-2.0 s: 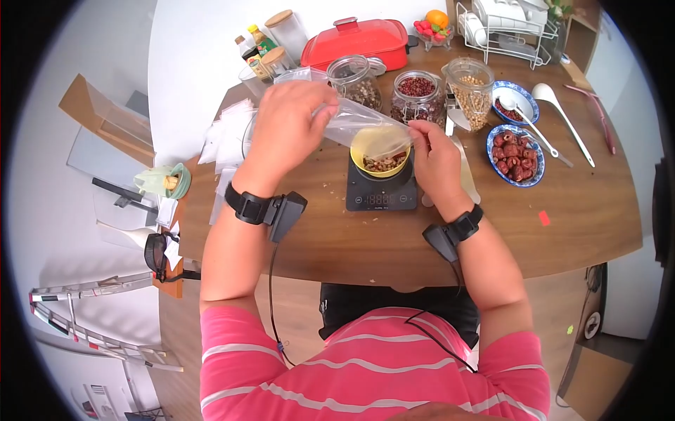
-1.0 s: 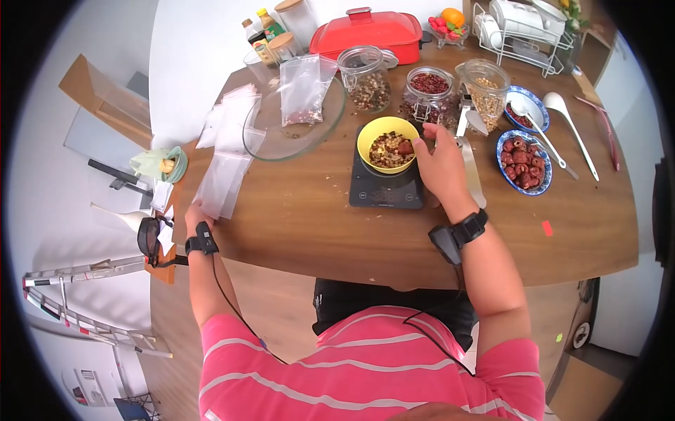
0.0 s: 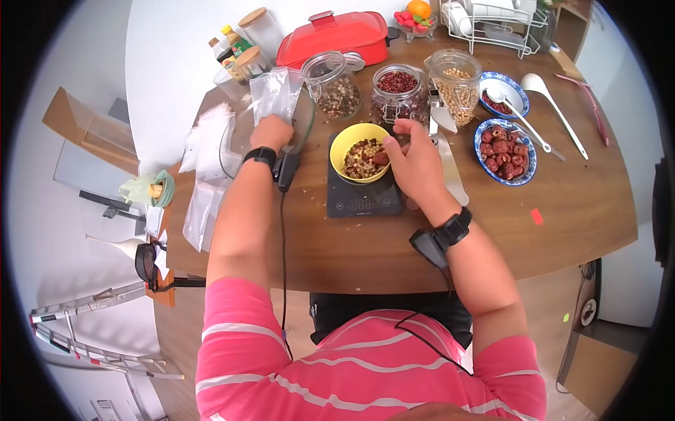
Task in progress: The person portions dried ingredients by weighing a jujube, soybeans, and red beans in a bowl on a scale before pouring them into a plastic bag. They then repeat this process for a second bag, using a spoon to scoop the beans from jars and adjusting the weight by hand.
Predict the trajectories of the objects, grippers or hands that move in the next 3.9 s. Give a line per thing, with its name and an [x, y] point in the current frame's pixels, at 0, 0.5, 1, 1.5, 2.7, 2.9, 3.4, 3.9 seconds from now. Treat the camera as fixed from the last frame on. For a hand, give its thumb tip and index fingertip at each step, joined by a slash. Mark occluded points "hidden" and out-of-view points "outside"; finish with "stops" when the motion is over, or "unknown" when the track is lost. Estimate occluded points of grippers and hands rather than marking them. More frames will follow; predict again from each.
clear plastic zip bag: [273, 100] [274, 102] [250, 106] [319, 140] [321, 127] [318, 127] [326, 130] [329, 118]
left hand: [289, 131]/[274, 123] [286, 130]/[273, 129] [250, 136]/[255, 128] [275, 161]/[296, 156] [312, 166]/[309, 142] [286, 157]/[284, 142] [278, 148]/[273, 141] [280, 130]/[274, 124]
right hand: [388, 139]/[399, 124] [388, 141]/[395, 130] [390, 140]/[396, 130] [373, 146]/[391, 105] [361, 104]/[363, 110] [366, 137]/[368, 138] [375, 145]/[381, 141] [383, 142]/[384, 148]

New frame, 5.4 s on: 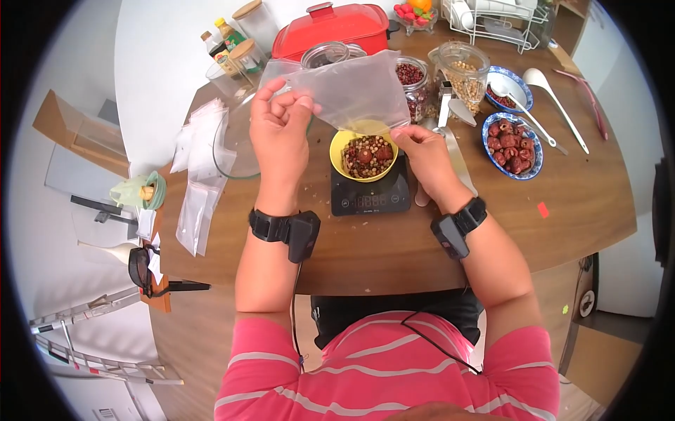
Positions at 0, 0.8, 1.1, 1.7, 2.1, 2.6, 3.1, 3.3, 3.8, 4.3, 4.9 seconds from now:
clear plastic zip bag: [348, 95] [345, 82] [318, 122] [179, 207] [193, 216] stops
clear plastic zip bag: [276, 76] [276, 76] [276, 76] [276, 76] [276, 76] [279, 90] [265, 88] [231, 96] [296, 144] [296, 126] [320, 111]
left hand: [304, 98]/[283, 81] [339, 130]/[338, 123] [240, 125]/[278, 132] [160, 228]/[156, 225] [185, 189]/[181, 179] [293, 115]/[278, 110] [260, 110]/[262, 111] [232, 121]/[239, 116] [275, 173]/[303, 160] [257, 156]/[289, 148] [288, 156]/[293, 146]
right hand: [393, 133]/[390, 138] [404, 122]/[399, 125] [398, 126]/[399, 119] [392, 137]/[400, 123] [385, 144]/[393, 128] [389, 135]/[401, 123] [391, 134]/[400, 123] [389, 136]/[396, 123] [295, 131]/[291, 97] [276, 97]/[302, 92] [351, 93]/[353, 95]

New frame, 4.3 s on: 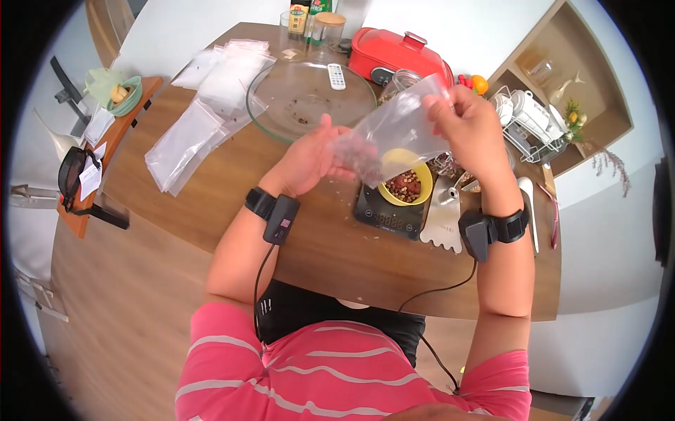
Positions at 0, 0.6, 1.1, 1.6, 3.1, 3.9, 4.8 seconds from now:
clear plastic zip bag: [392, 131] [406, 129] [394, 140] [402, 143] [434, 134] [434, 135] [263, 126]
left hand: [341, 131]/[365, 141] [354, 147]/[356, 139] [347, 134]/[340, 120] [366, 156]/[359, 132] [386, 181]/[399, 154] [385, 188]/[394, 152] [233, 111]/[237, 75]
right hand: [422, 106]/[435, 116] [453, 140]/[447, 139] [438, 174]/[443, 161] [445, 179]/[445, 174] [439, 182]/[438, 178] [436, 186]/[436, 181] [441, 185]/[447, 175]

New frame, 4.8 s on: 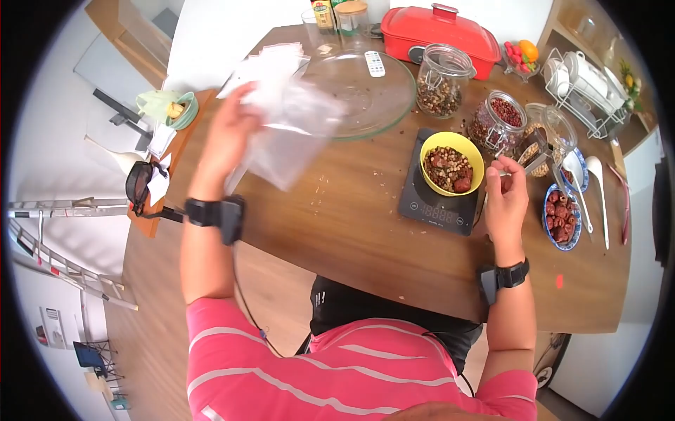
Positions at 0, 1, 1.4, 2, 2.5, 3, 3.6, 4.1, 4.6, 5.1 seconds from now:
clear plastic zip bag: [288, 128] [245, 145] stops
yellow bowl of dried beans: [451, 163] [451, 164] [441, 178] [483, 227] [505, 243] [497, 245] [499, 244] [503, 229] [506, 223] [502, 223]
pair of dried red jujubes: [463, 182] [463, 182] [463, 182] [463, 182] [463, 182] [511, 258] [560, 239] [576, 224] hidden hidden
left hand: [255, 119]/[254, 85] [397, 154]/[388, 149] [415, 168]/[409, 164] [451, 225]/[452, 205] [474, 259]/[483, 241] [466, 257]/[477, 240] [467, 257]/[477, 239] [475, 245]/[485, 224] [476, 238]/[489, 205] [450, 235]/[460, 187]
right hand: [491, 170]/[498, 158] [479, 171]/[482, 164] [472, 179]/[474, 175] [511, 223]/[512, 211] [533, 246]/[541, 232] [506, 266]/[512, 248] [546, 245]/[551, 235] [568, 222]/[577, 211] [566, 216]/[576, 205] [479, 255]/[502, 211]

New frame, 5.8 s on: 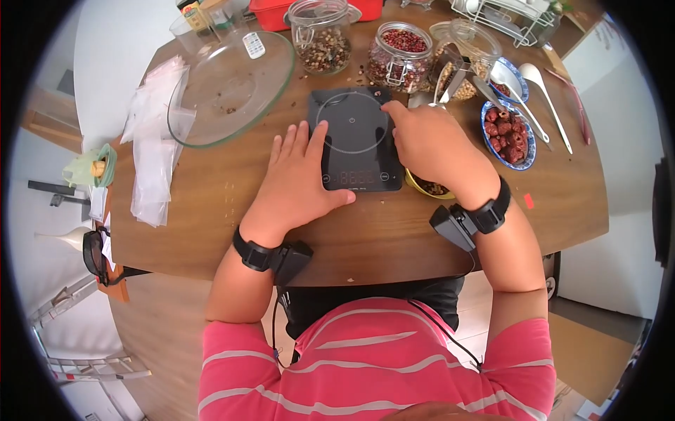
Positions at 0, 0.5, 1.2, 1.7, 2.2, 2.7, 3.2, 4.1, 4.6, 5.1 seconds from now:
yellow bowl of dried beans: [432, 168] [432, 168] [436, 161] [433, 163] [419, 156] [428, 161] [416, 156] [420, 156] [418, 151] [415, 152]
dried red jujube: [422, 157] [422, 157] [422, 157] [422, 157] [422, 157] [422, 157] [410, 147] [507, 120] hidden hidden
black digital kitchen scale: [354, 138] [332, 138] stops
left hand: [346, 193]/[324, 124] [311, 194]/[293, 132] [389, 208]/[396, 149] [418, 199]/[410, 170] [408, 192]/[396, 161] [402, 192]/[404, 158] [403, 188]/[393, 151] [411, 194]/[394, 162] [406, 193]/[389, 164] [405, 193]/[387, 165]
right hand: [404, 135]/[396, 117] [377, 128]/[362, 107] [467, 141]/[469, 138] [447, 120]/[454, 125] [437, 131]/[441, 125] [431, 112]/[433, 106] [416, 151]/[414, 135] [507, 121]/[511, 111] [476, 120]/[473, 110] [427, 165]/[419, 150]

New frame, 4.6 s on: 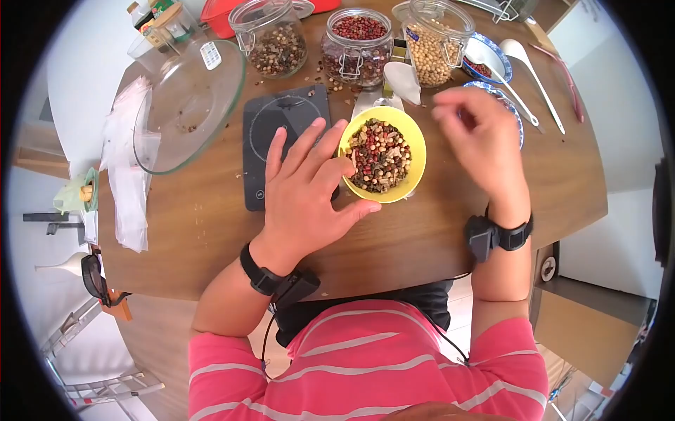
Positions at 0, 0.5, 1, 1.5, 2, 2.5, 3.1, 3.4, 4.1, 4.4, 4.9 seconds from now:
small handful of dried bits: hidden hidden [390, 142] [375, 204] [368, 220] [370, 239] [369, 232] [368, 227] [365, 218] [363, 223] [367, 229]
left hand: [370, 204]/[345, 175] [370, 202]/[344, 175] [363, 203]/[333, 176] [362, 177]/[394, 217] [359, 176]/[394, 220] [383, 199]/[403, 227] [385, 218]/[401, 233] [373, 191]/[399, 228] [356, 172]/[391, 216] [368, 183]/[390, 218] [373, 192]/[394, 228]
right hand: [446, 112]/[442, 100] [392, 169]/[381, 153] [394, 147]/[391, 138] [382, 210]/[365, 195] [387, 156]/[377, 147] [390, 166]/[380, 154] [383, 163]/[374, 154] [389, 153]/[381, 142] [392, 175]/[384, 157] [397, 154]/[390, 144] [404, 145]/[400, 132]

